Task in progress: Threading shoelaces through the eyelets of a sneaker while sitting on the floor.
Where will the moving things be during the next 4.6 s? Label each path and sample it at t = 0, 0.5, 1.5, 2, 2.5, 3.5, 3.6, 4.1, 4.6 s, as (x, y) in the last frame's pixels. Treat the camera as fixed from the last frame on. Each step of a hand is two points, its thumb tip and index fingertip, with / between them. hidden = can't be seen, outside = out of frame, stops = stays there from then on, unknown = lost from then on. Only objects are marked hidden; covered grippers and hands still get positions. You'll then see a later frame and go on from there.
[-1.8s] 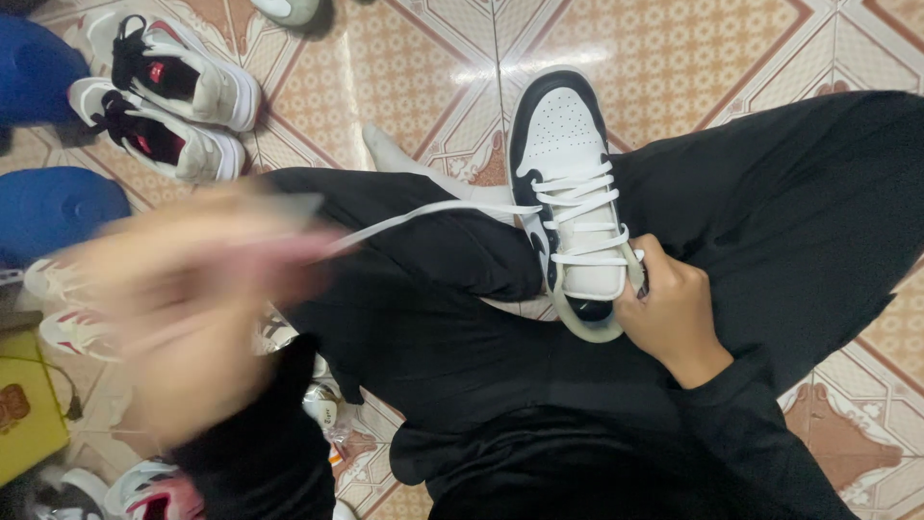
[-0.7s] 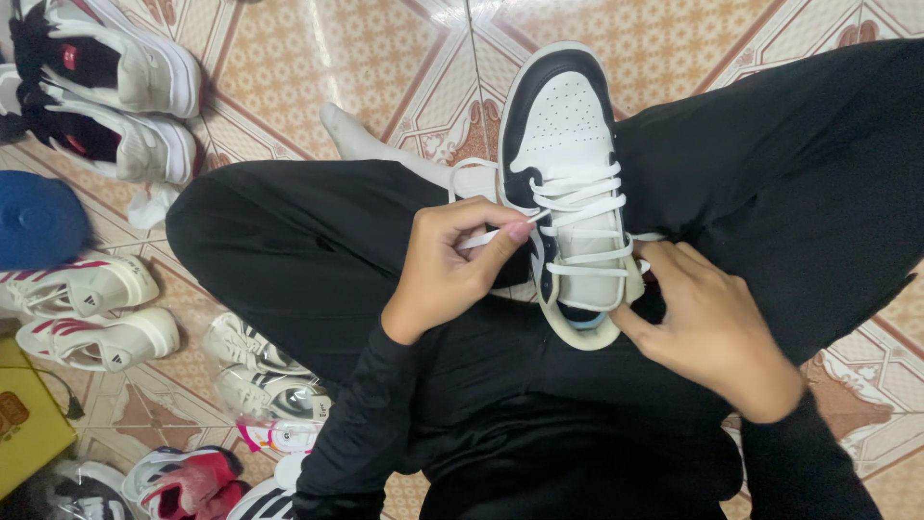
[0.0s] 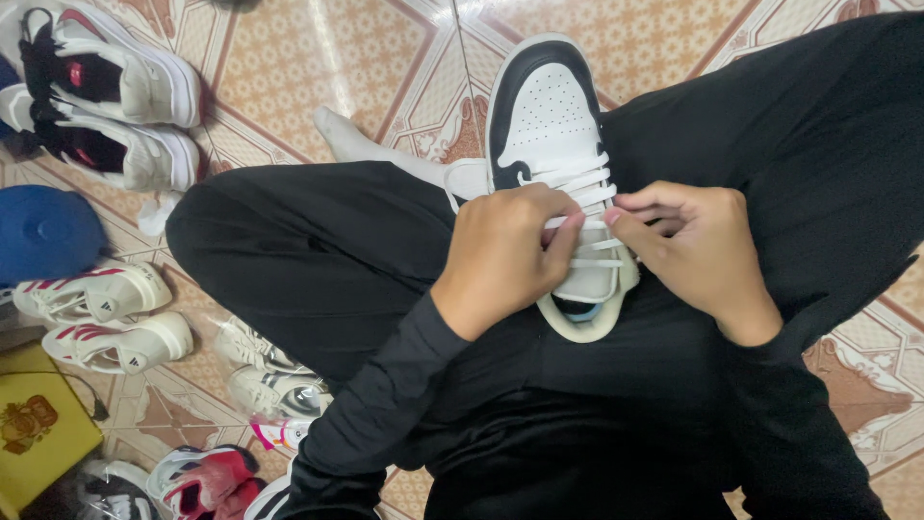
white shoelace: (577, 199) (590, 195) (539, 200) (546, 196) (554, 186) (562, 197) (563, 197) (575, 201) (565, 200)
left hand: (574, 224)/(571, 228) (600, 219)/(588, 229) (508, 220)/(510, 225) (531, 221)/(530, 225) (527, 199)/(540, 210) (541, 232)/(529, 239) (541, 229)/(535, 237) (560, 224)/(555, 238) (542, 222)/(548, 237)
right hand: (609, 214)/(614, 205) (632, 214)/(623, 216) (583, 265)/(579, 218) (599, 262)/(570, 245) (574, 261)/(582, 273) (607, 258)/(603, 274) stops

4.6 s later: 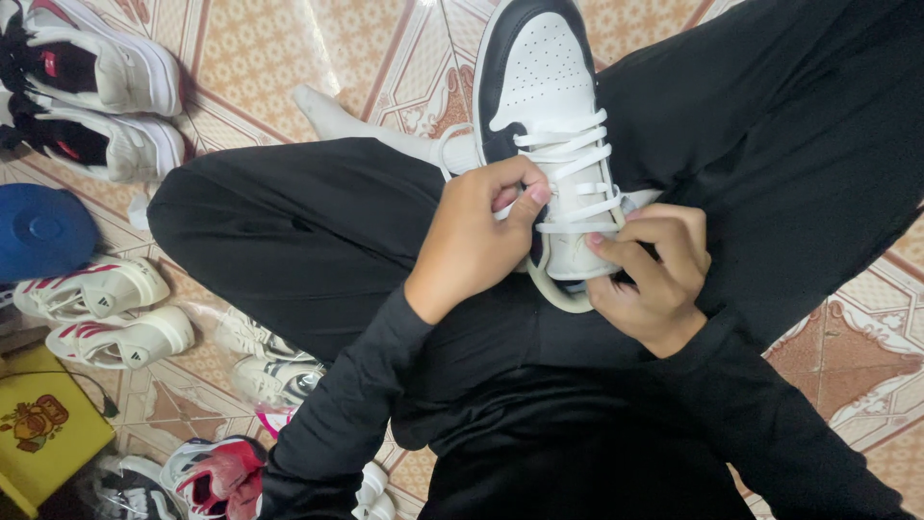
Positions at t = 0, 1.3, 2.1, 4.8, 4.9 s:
white shoelace: (557, 165) (454, 178) (590, 154) hidden (603, 182)
left hand: (535, 189)/(541, 205) (116, 249)/(147, 248) (601, 170)/(593, 176) (561, 262)/(573, 252) (550, 240)/(568, 222)
right hand: (602, 230)/(594, 242) (612, 160)/(620, 139) (629, 174)/(624, 169) unknown

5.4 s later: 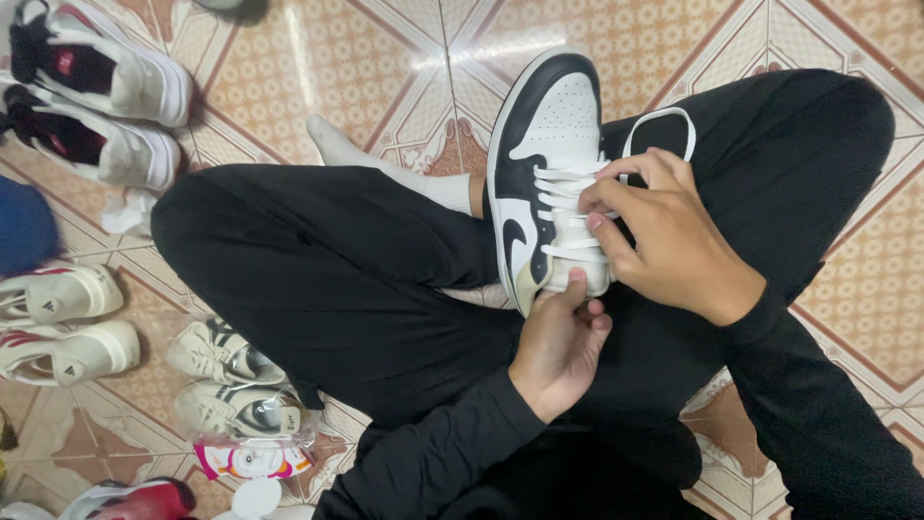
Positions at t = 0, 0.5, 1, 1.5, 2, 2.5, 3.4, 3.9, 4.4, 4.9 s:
black and white sneaker: (554, 188) (559, 181) (565, 177) (569, 177) stops
white shoelace: (586, 188) (590, 186) (593, 185) (596, 185) (608, 188) stops
left hand: (579, 260)/(584, 270) (590, 269)/(590, 271) (598, 272)/(603, 275) (599, 271)/(610, 286) (601, 272)/(608, 305) (605, 276)/(608, 309) (611, 282)/(606, 317) stops
right hand: (593, 219)/(584, 209) (604, 214)/(605, 219) (606, 214)/(619, 225) (609, 215)/(613, 211) (605, 217)/(620, 207) (611, 216)/(611, 217) (619, 213)/(620, 221) (619, 216)/(622, 221) (618, 207)/(612, 215) (607, 220)/(609, 221)

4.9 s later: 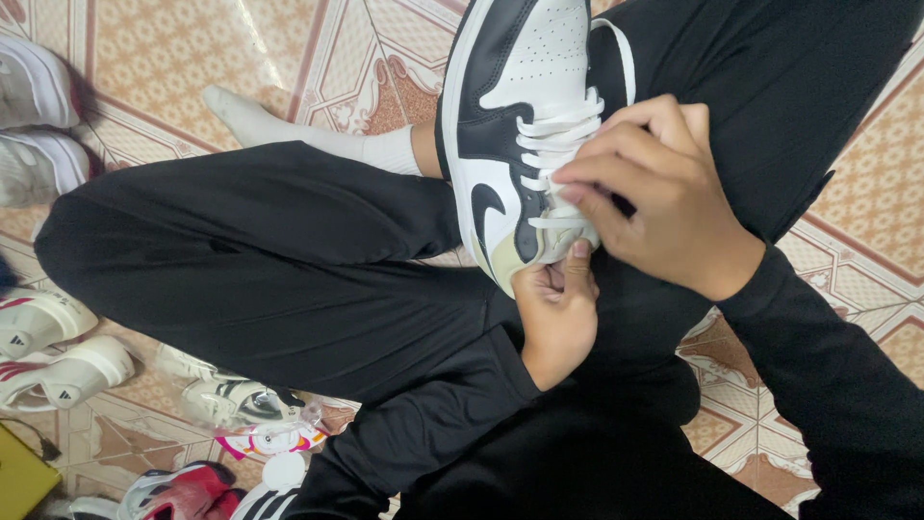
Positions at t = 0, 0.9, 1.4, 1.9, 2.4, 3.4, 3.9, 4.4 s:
black and white sneaker: (527, 126) (522, 130) (524, 127) (521, 126) (520, 127) (491, 173) (508, 242) hidden
white shoelace: (560, 142) (569, 144) (562, 143) (555, 144) (558, 145) (560, 214) hidden hidden
left hand: (581, 240)/(583, 287) (587, 240)/(585, 285) (586, 240)/(583, 285) (584, 243)/(583, 286) (583, 241)/(594, 261) (588, 243)/(598, 226) (577, 263)/(584, 246) (467, 250)/(422, 197)
right hand: (558, 181)/(563, 180) (585, 169)/(589, 164) (573, 170)/(577, 175) (567, 180)/(575, 185) (553, 174)/(556, 195) (809, 192)/(785, 202) unknown

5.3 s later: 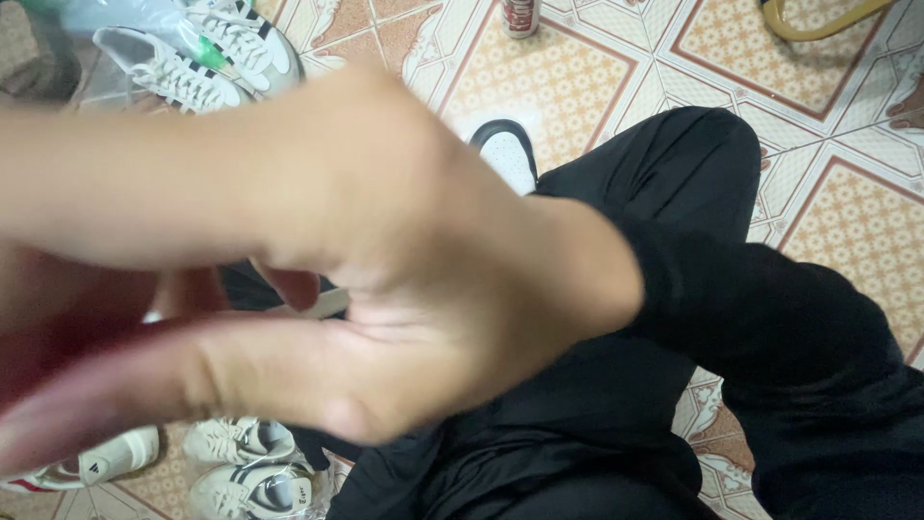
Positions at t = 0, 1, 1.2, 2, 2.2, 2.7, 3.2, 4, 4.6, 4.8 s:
black and white sneaker: (504, 173) (504, 173) (467, 256) (450, 274) (450, 274) (450, 274) (481, 241) (485, 225) stops
white shoelace: (329, 302) (391, 355) (358, 322) (366, 190) (340, 183) (519, 251) (556, 271) (493, 239) (492, 241) (472, 253)
left hand: (467, 293)/(460, 309) (417, 350)/(466, 333) (374, 355)/(437, 324) (333, 241)/(399, 240) (292, 214)/(374, 210) (399, 220)/(418, 222) (499, 276)/(476, 264) (475, 274)/(476, 260) (462, 259)/(467, 262) (412, 254)/(419, 257)
right hand: (369, 267)/(344, 222) (456, 197)/(388, 163) (467, 293)/(451, 316) (455, 257)/(454, 264) (443, 261)/(434, 268) (656, 165)/(670, 124) (743, 297)/(752, 306) (490, 266)/(507, 279) (494, 259)/(510, 271) (498, 256)/(512, 267)

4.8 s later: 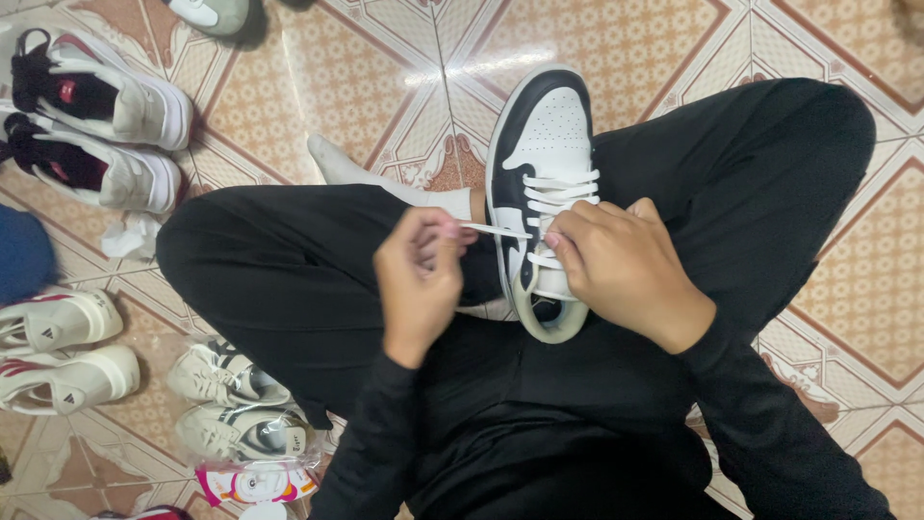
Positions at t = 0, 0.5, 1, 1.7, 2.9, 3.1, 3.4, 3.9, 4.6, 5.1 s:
black and white sneaker: (546, 204) (543, 203) (545, 204) (550, 201) (550, 190) (549, 192) (542, 185) (550, 193) stops
white shoelace: (523, 231) (453, 244) (432, 253) (430, 255) (570, 211) (566, 203) (551, 186) (566, 201) stops
left hand: (452, 225)/(459, 228) (220, 265)/(224, 280) (105, 309)/(111, 324) (98, 313)/(113, 325) (601, 240)/(601, 228) (590, 239)/(606, 228) (582, 240)/(587, 222) (580, 245)/(573, 225) (587, 244)/(580, 226) (596, 239)/(568, 235)
right hand: (552, 239)/(564, 251) (545, 249)/(560, 258) (542, 247)/(546, 235) (567, 251)/(572, 217) (570, 263)/(595, 221) (574, 267)/(605, 224) (576, 269)/(601, 248) (586, 265)/(597, 238) (592, 273)/(606, 244) (593, 270)/(602, 245)

